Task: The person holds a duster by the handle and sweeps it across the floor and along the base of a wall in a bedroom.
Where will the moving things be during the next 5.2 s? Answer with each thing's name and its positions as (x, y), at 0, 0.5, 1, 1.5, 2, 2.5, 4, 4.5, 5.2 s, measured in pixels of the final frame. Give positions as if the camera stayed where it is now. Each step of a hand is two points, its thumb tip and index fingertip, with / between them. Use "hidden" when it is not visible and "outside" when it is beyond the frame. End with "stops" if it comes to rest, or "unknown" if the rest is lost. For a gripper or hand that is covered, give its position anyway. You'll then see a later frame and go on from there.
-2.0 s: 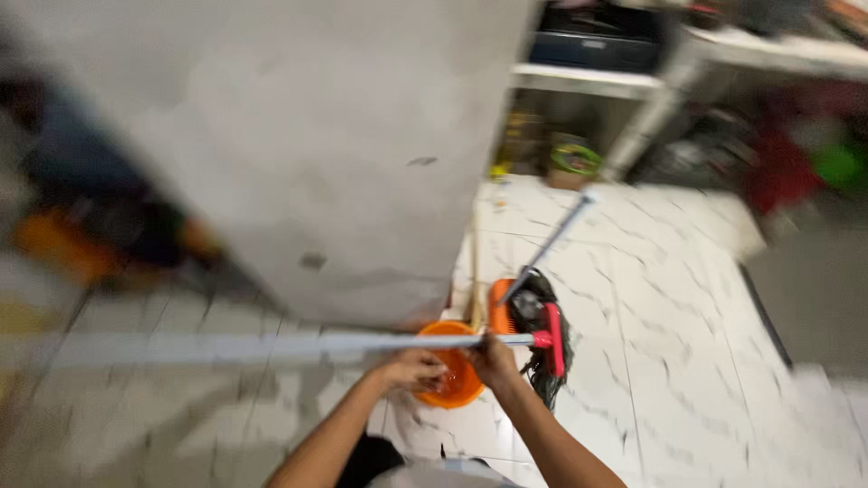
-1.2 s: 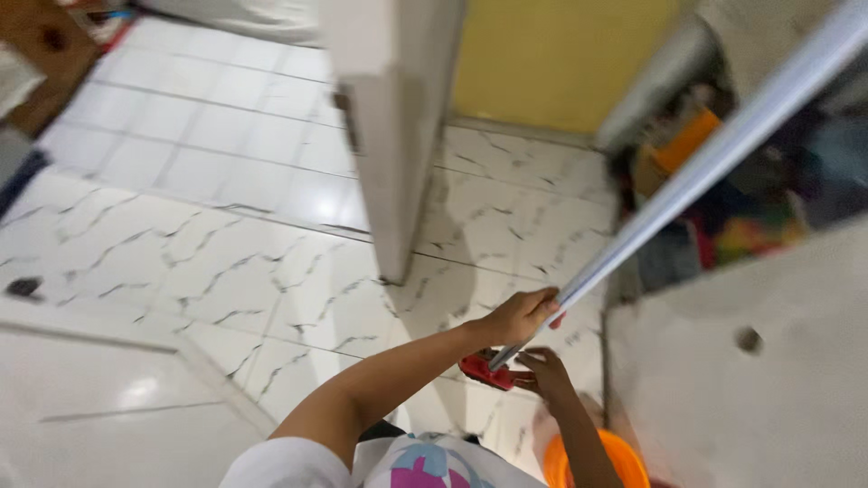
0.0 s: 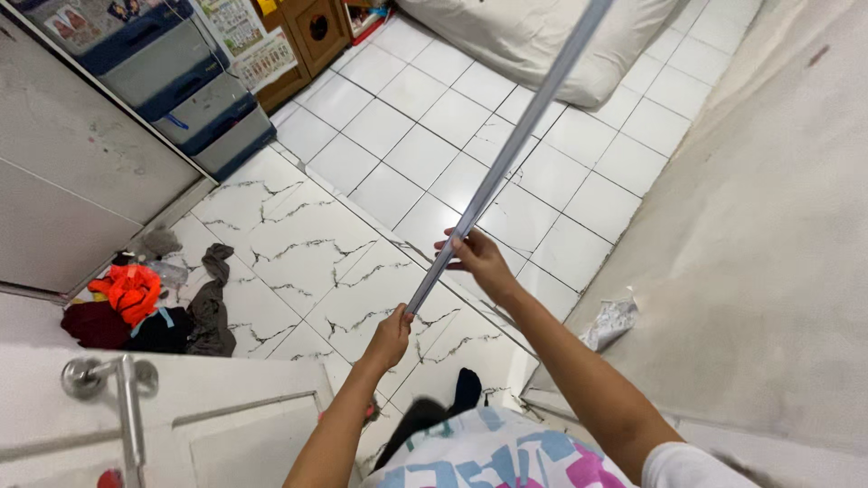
long-handled string mop with red head: (475, 210) (528, 93) (619, 37) outside outside outside outside outside outside
left hand: (409, 312)/(408, 314) (426, 179)/(424, 190) (517, 59)/(521, 45) outside outside outside outside outside outside
right hand: (454, 239)/(446, 237) (506, 90)/(493, 110) (588, 36)/(578, 52) outside/(714, 2) outside outside outside outside outside

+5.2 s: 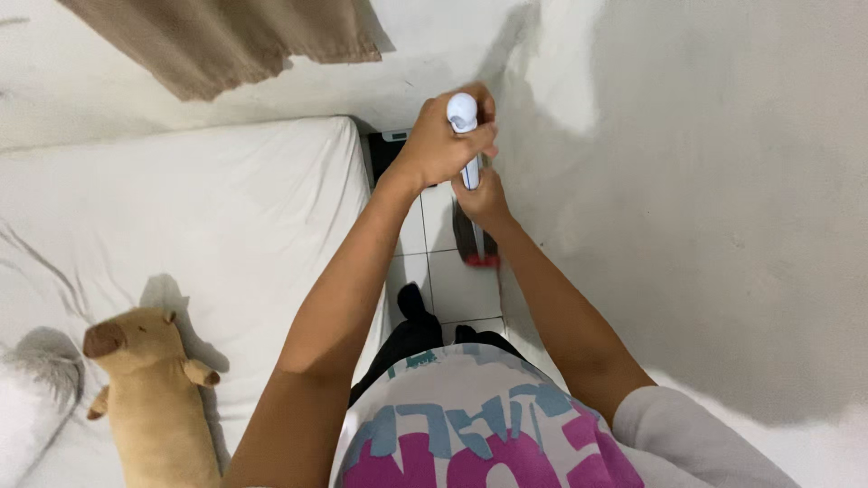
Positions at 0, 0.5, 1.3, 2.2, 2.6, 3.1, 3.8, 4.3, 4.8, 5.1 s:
long-handled string mop with red head: (471, 176) (451, 95) (443, 130) (461, 131) (437, 114) outside (465, 51) outside outside (500, 75)
left hand: (492, 128)/(486, 126) (481, 65)/(457, 93) (463, 47)/(442, 74) (481, 115)/(459, 121) (451, 12)/(430, 41) outside outside outside outside outside
right hand: (452, 173)/(462, 189) (429, 117)/(436, 113) (436, 140)/(441, 146) (431, 121)/(436, 111) (430, 128)/(436, 138) (426, 18)/(433, 11) (451, 88)/(459, 105) outside (481, 44)/(484, 48) (480, 113)/(485, 125)

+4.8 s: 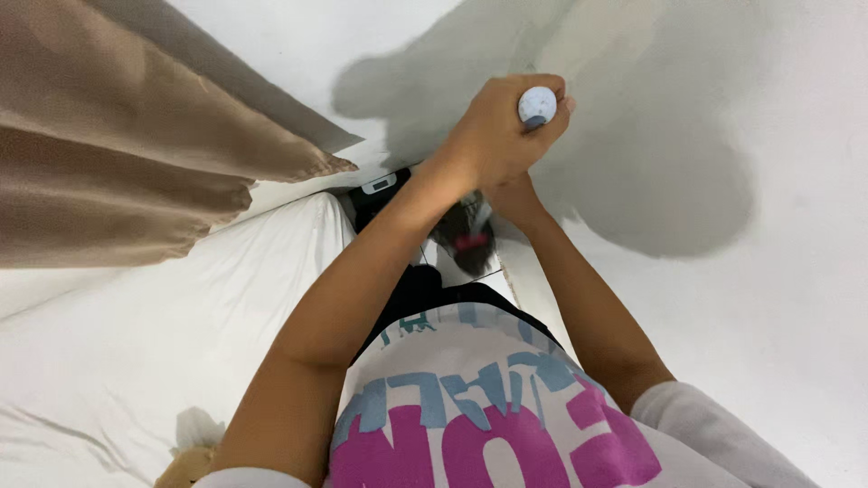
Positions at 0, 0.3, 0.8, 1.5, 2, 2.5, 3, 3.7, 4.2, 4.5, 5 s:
long-handled string mop with red head: (536, 111) (506, 204) (506, 214) (442, 254) (370, 389) (415, 430) (374, 469) (390, 396) (414, 446) (401, 383) (376, 429)
left hand: (575, 101)/(542, 122) (541, 142)/(526, 161) (537, 156)/(520, 178) (443, 204)/(441, 219) (347, 420)/(343, 441) outside outside (452, 483)/(444, 487) outside (476, 481)/(466, 482) outside
right hand: (475, 170)/(478, 169) (483, 217)/(491, 228) (481, 227)/(497, 240) (428, 260)/(445, 271) (358, 353)/(370, 345) (391, 364)/(384, 353) (359, 419)/(358, 407) (392, 380)/(396, 368) (391, 415)/(386, 388) (409, 370)/(403, 358) (372, 401)/(371, 391)

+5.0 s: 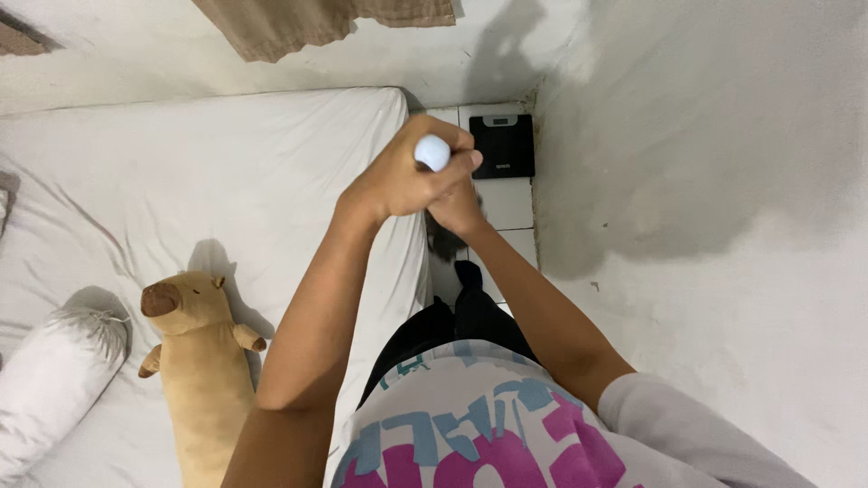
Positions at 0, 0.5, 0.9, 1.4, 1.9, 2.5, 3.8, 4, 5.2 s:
long-handled string mop with red head: (433, 153) (441, 157) (446, 158) (437, 155) (446, 166) (444, 194) (513, 306) (545, 305) (569, 353)
left hand: (478, 162)/(454, 181) (480, 214)/(469, 222) (486, 218)/(472, 223) (480, 162)/(456, 183) (493, 239)/(478, 249) (478, 157)/(454, 182) (593, 299)/(564, 319) (593, 344)/(570, 348) (609, 399)/(604, 396)
right hand: (417, 182)/(419, 171) (413, 172)/(425, 182) (430, 184)/(439, 185) (415, 184)/(419, 170) (430, 192)/(440, 195) (416, 184)/(422, 175) (469, 278)/(470, 270) (479, 295)/(478, 280) (518, 316)/(513, 310)

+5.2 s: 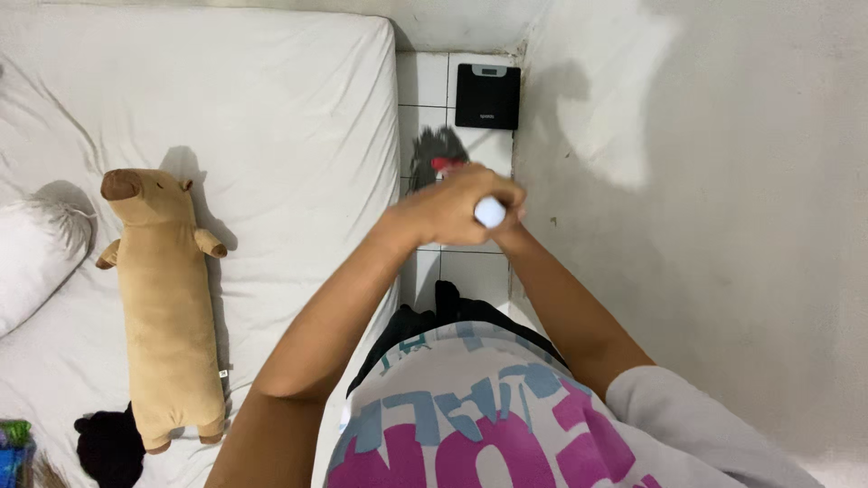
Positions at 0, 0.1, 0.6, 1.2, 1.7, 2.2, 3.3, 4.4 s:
long-handled string mop with red head: (488, 210) (464, 164) (488, 201) (509, 190) (537, 226) (551, 253) (492, 347) (508, 434)
left hand: (505, 223)/(502, 222) (514, 244)/(508, 242) (546, 170)/(510, 182) (563, 277)/(550, 283) (613, 215)/(574, 219) (577, 270)/(557, 268) (516, 426)/(486, 423) outside
right hand: (453, 192)/(450, 190) (452, 193)/(458, 189) (464, 189)/(471, 188) (499, 211)/(504, 200) (510, 207)/(517, 198) (544, 208)/(531, 203) (468, 337)/(469, 326) (449, 409)/(455, 385)

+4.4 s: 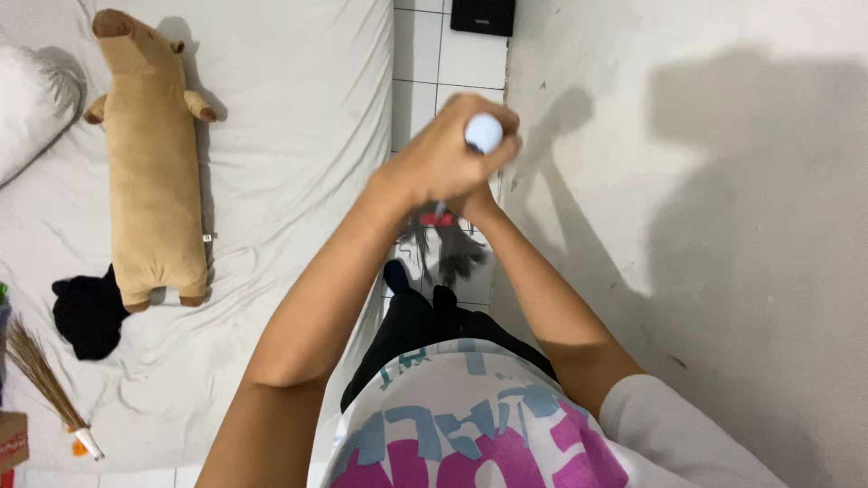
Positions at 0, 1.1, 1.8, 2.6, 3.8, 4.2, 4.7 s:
long-handled string mop with red head: (481, 134) (458, 175) (406, 212) (407, 193) (396, 246) (419, 331) (422, 388)
left hand: (514, 146)/(494, 161) (479, 198)/(467, 205) (442, 187)/(416, 205) (451, 272)/(455, 270) (449, 325)/(436, 328) (425, 390)/(404, 394) (425, 472)/(407, 468)
right hand: (427, 176)/(434, 154) (405, 189)/(401, 172) (382, 206)/(384, 198) (395, 206)/(406, 205) (393, 248)/(406, 250) (373, 307)/(378, 286) (375, 352)/(383, 326)

